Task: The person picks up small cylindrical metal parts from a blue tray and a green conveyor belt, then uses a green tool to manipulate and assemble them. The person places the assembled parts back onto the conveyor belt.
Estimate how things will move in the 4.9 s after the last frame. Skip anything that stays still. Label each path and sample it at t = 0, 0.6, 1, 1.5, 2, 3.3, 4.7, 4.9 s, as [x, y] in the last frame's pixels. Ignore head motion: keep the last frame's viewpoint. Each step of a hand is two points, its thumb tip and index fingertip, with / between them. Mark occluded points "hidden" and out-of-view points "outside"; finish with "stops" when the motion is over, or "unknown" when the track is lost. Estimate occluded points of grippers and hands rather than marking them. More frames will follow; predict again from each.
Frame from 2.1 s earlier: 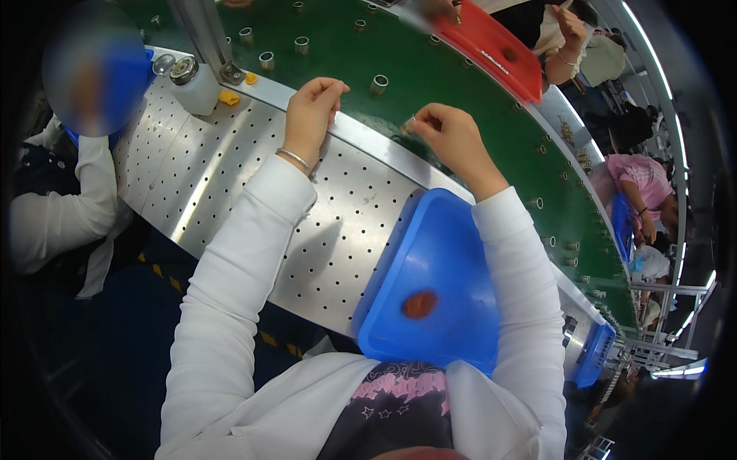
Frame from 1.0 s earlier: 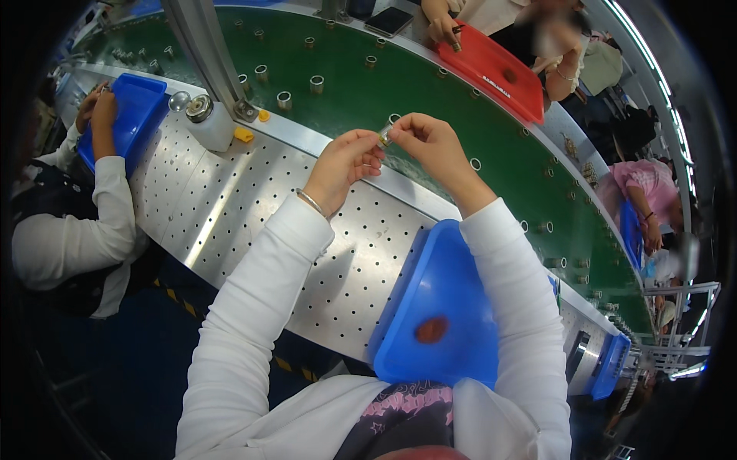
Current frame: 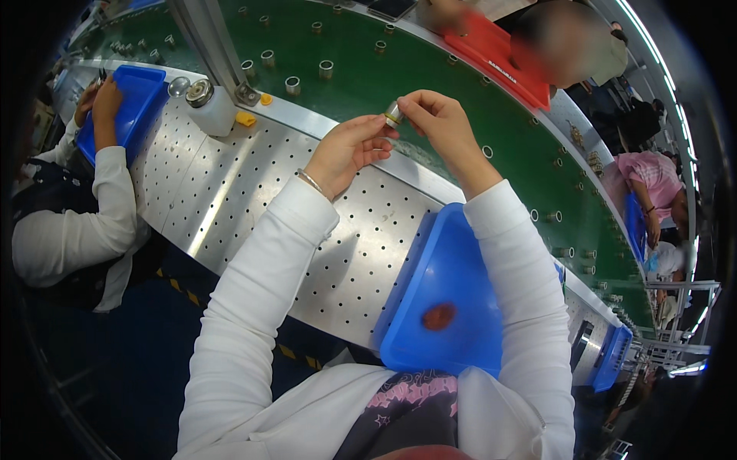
small metal cylinder with yellow band: [394, 114] [396, 119] [400, 145] [406, 148] [413, 152] stops
small metal cylinder with yellow band: [293, 85] [293, 85] [293, 85] [298, 84] [369, 97] [373, 105] hidden [382, 127]
small metal cylinder with yellow band: [248, 68] [248, 68] [248, 68] [248, 68] [248, 68] [248, 68] [260, 75] [284, 73]
left hand: [377, 116]/[392, 120] [376, 115]/[396, 126] [347, 104]/[356, 116] [307, 97]/[317, 119] [351, 96]/[378, 115] [372, 120]/[361, 99] [312, 100]/[328, 102] [299, 88]/[319, 89]
right hand: [399, 102]/[397, 109] [398, 102]/[401, 114] [403, 135]/[413, 133] [303, 90]/[306, 85] [386, 98]/[380, 92] [387, 106]/[382, 100] [278, 73]/[280, 68] [322, 70]/[320, 65]

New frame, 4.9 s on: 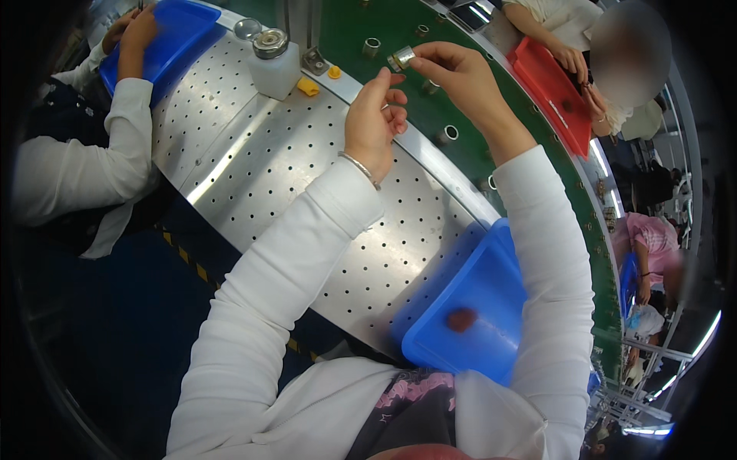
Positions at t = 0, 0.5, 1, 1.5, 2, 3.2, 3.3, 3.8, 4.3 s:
small metal cylinder with yellow band: [401, 59] [436, 87] [429, 82] [431, 90] [430, 87] [433, 94] [434, 94] [431, 93] [428, 119]
left hand: [382, 74]/[400, 81] [430, 97]/[424, 86] [428, 97]/[416, 78] [427, 105]/[419, 81] [430, 102]/[418, 84] [425, 97]/[426, 99] [432, 102]/[428, 96] [430, 101]/[420, 88] [385, 83]/[388, 101]
right hand: [412, 63]/[409, 57] [448, 88]/[441, 86] [441, 86]/[434, 82] [437, 93]/[435, 91] [446, 90]/[438, 88] [449, 93]/[441, 95] [450, 96]/[442, 96] [447, 100]/[443, 98] [445, 120]/[447, 115]

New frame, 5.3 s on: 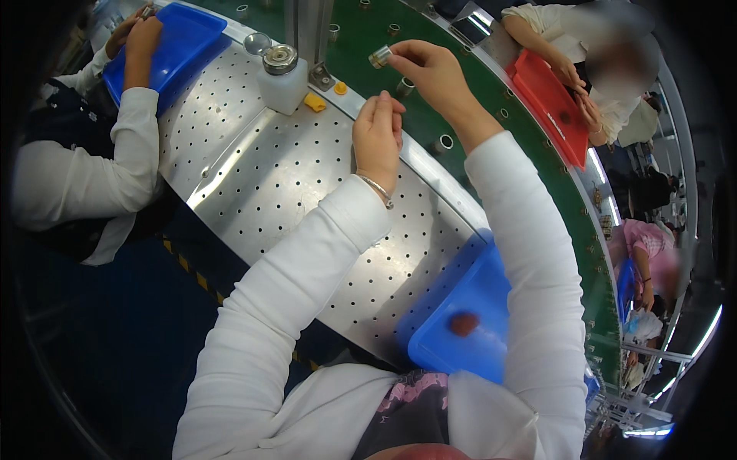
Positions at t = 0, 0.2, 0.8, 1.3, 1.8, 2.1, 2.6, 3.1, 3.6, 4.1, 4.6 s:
small metal cylinder with yellow band: [380, 58] [437, 95] [457, 120] [449, 117] [446, 114] [434, 113] [428, 129] stops
blue plastic tray: [489, 319] [489, 319] [489, 319] [489, 319] [489, 319] [489, 319] [489, 319] [489, 319] [475, 337] [472, 329] [472, 329]
left hand: [382, 94]/[402, 110] [404, 97]/[422, 104] [443, 133]/[436, 112] [439, 131]/[432, 109] [437, 129]/[430, 108] [399, 102]/[399, 96] [403, 101]/[400, 125] [450, 162]/[434, 178] [438, 284]/[418, 284] outside outside
right hand: [391, 59]/[390, 55] [445, 98]/[439, 88] [460, 123]/[454, 116] [453, 124]/[448, 115] [455, 119]/[449, 114] [440, 115]/[439, 114] [517, 180]/[516, 173] [540, 357]/[550, 347] [531, 353]/[535, 343] [545, 332]/[554, 326] [543, 333]/[548, 329]

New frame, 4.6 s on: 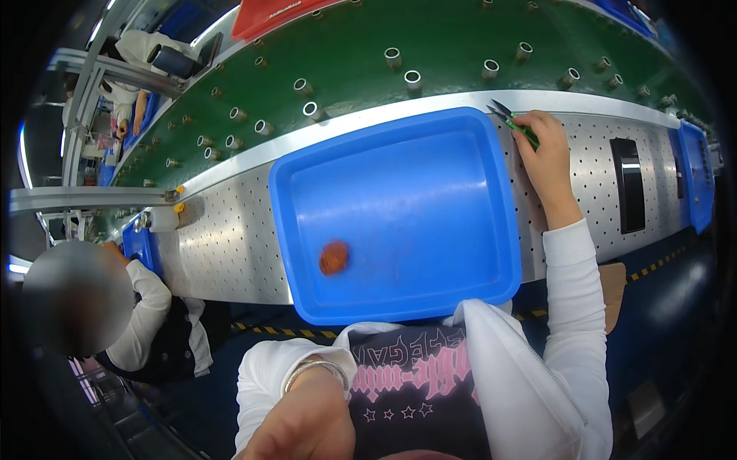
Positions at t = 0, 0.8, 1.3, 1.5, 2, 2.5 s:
left hand: outside [356, 444]/[358, 442] [299, 218]/[286, 190] [312, 216]/[295, 183] [284, 213]/[279, 190] [283, 211]/[275, 189]

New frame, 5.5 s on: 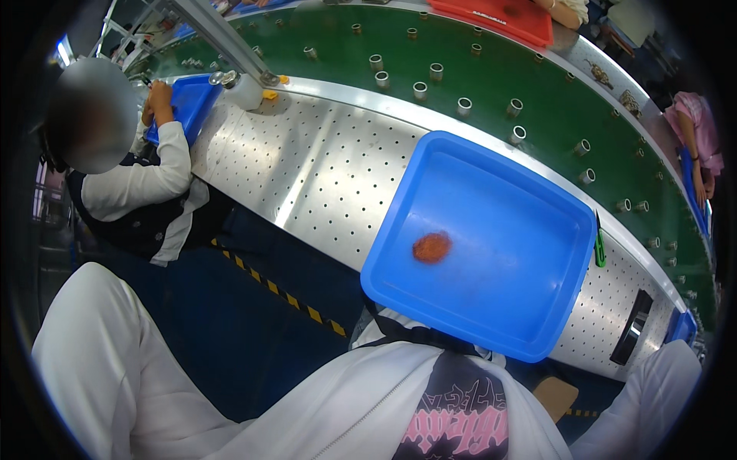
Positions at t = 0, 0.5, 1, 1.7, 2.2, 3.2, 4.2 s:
small metal cylinder with yellow band: [518, 135] [518, 135] [518, 135] [522, 132] [521, 135] [571, 208] hidden
small metal cylinder with yellow band: [464, 106] [464, 106] [464, 106] [464, 106] [464, 106] [464, 106] [480, 115]

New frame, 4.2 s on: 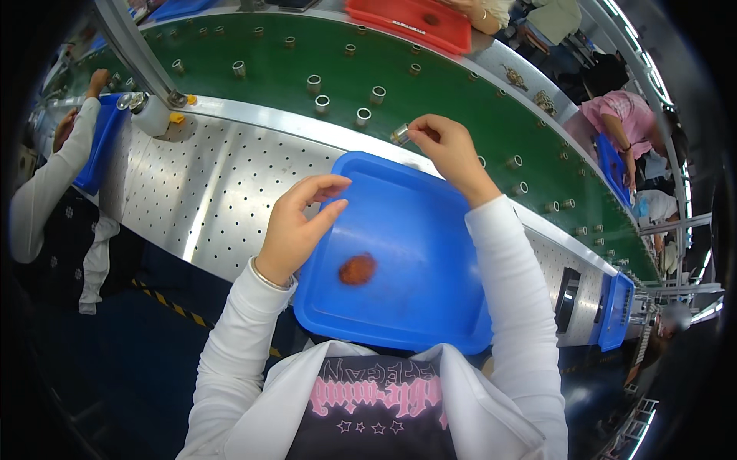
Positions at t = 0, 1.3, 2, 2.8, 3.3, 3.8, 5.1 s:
small metal cylinder with yellow band: [402, 136] [442, 146] [447, 149] [453, 153] stops
small metal cylinder with yellow band: [363, 116] [363, 116] [362, 151] [398, 221] [265, 135] [235, 95] [223, 86]
left hand: [343, 205]/[346, 182] [354, 224]/[355, 192] [336, 200]/[340, 176] [375, 211]/[383, 184] [262, 138]/[268, 122] [230, 93]/[236, 88] [215, 88]/[228, 87]
right hand: [411, 137]/[411, 133] [445, 147]/[447, 142] [386, 148]/[385, 144] [407, 203]/[397, 190] [466, 226]/[460, 206] [537, 241]/[532, 237] [528, 242]/[524, 239]

